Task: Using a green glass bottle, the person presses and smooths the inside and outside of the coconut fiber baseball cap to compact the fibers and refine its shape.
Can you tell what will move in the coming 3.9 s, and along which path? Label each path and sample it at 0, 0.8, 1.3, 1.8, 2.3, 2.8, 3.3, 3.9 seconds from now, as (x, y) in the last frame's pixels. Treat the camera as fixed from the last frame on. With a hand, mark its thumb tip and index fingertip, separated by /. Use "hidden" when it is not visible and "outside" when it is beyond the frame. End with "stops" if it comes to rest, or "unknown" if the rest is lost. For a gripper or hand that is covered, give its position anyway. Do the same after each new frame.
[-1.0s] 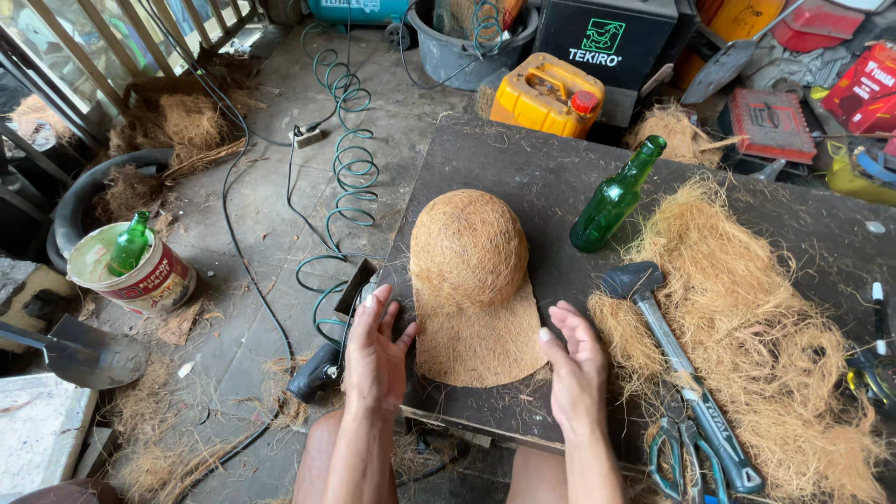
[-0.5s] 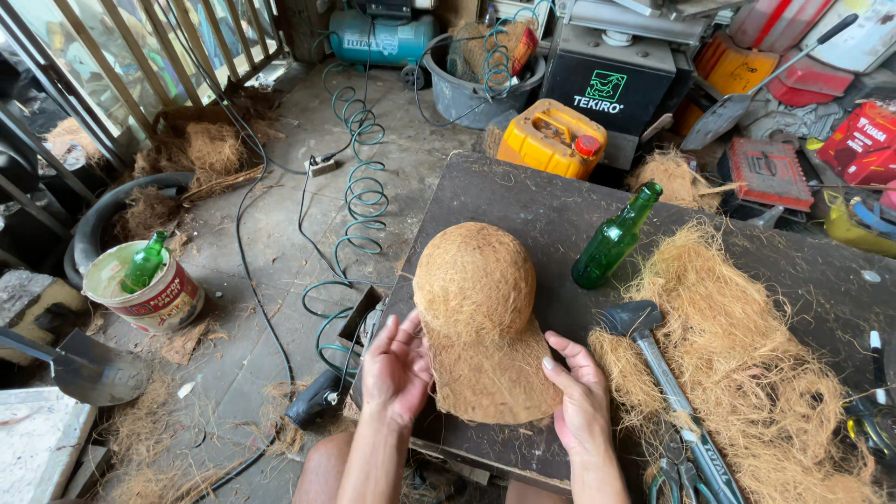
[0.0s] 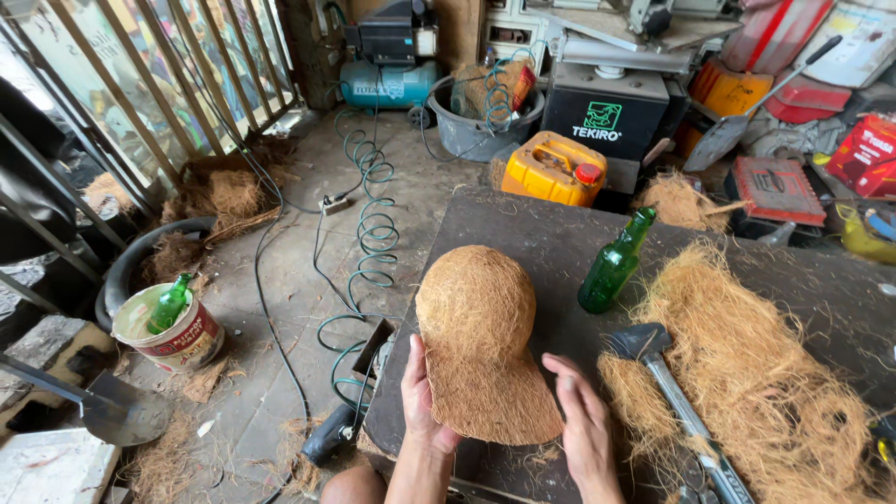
coconut fiber baseball cap: (480, 340) (491, 361) (481, 348) (484, 357) (489, 367) (491, 367) (495, 369) (483, 368)
left hand: (415, 340)/(460, 325) (434, 362)/(476, 339) (451, 378)/(472, 390) (472, 392)/(477, 392) (508, 388)/(498, 362) (498, 381)/(488, 353) (497, 382)/(487, 354) (487, 382)/(473, 350)
right hand: (567, 384)/(545, 364) (500, 444)/(469, 359) (468, 416)/(465, 399) (493, 430)/(504, 417) (496, 423)/(502, 430) (529, 431)/(535, 435) (529, 418)/(536, 427) (540, 424)/(541, 402)

